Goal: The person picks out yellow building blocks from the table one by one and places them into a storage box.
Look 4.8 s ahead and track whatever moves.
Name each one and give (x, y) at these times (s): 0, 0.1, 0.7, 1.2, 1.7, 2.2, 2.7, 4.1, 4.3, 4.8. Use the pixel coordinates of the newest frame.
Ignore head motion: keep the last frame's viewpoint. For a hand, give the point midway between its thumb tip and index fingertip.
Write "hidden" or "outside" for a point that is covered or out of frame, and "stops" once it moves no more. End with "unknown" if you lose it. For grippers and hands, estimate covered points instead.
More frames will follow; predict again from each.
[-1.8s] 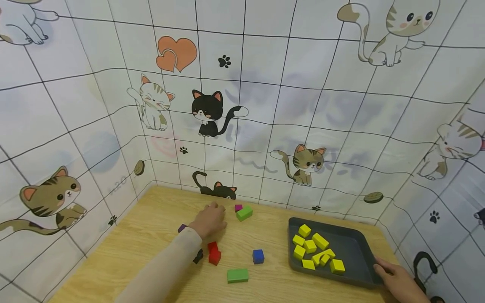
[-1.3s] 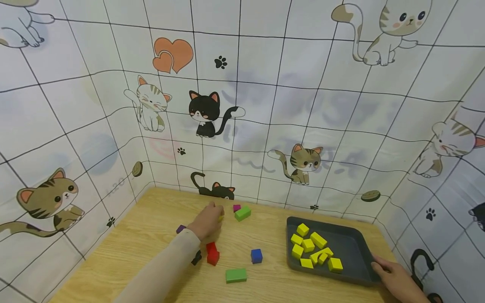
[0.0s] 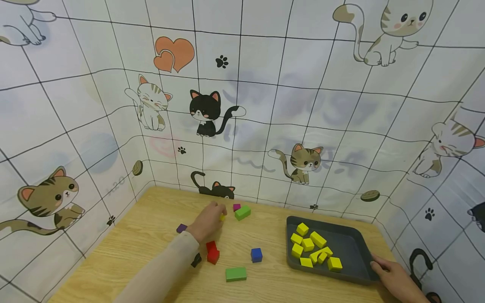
yellow cube block: (223, 218) (225, 218) (238, 222) (252, 230) (275, 237) (315, 246) (350, 261) (346, 268) stops
left hand: (227, 220) (229, 220) (243, 226) (256, 234) (281, 241) (321, 248) (355, 263) (251, 227) (230, 222) (209, 227)

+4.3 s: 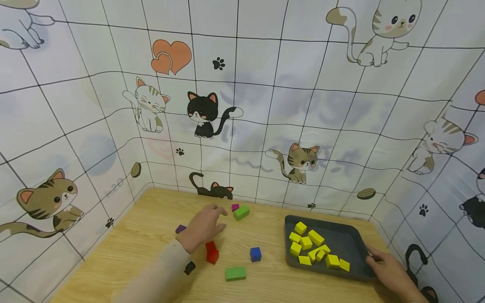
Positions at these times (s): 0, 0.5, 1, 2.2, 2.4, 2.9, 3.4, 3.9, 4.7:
yellow cube block: (184, 242) (184, 242) (184, 242) (189, 238) (192, 234) (210, 230) (232, 229) (254, 224) hidden
left hand: (229, 222) (208, 228) (196, 240) (197, 240) (201, 238) (218, 233) (241, 233) (262, 229) (303, 227)

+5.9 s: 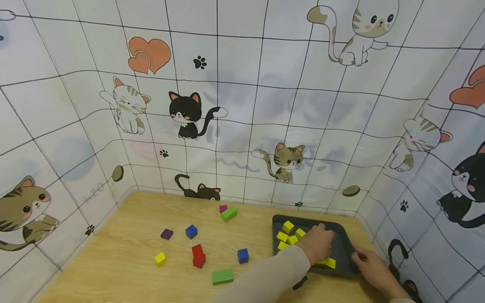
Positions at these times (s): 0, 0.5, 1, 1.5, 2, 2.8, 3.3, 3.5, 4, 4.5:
yellow cube block: (161, 258) (161, 258) (161, 258) hidden hidden (161, 257) (166, 254) (172, 252) (180, 247) (187, 244)
left hand: (334, 248) (318, 243) (271, 236) (220, 239) (187, 250) (169, 261) (175, 259) (180, 255) (189, 250) (196, 247)

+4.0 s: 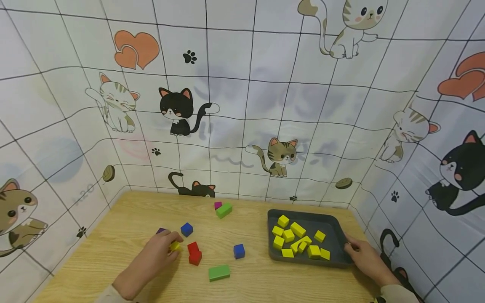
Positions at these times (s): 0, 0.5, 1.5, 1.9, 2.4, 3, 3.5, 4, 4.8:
yellow cube block: (175, 246) (182, 243) (219, 240) (242, 237) (274, 242) (299, 250) (307, 253) stops
left hand: (185, 248) (192, 245) (227, 242) (251, 241) (281, 245) (305, 252) (311, 252) (309, 251) (265, 239)

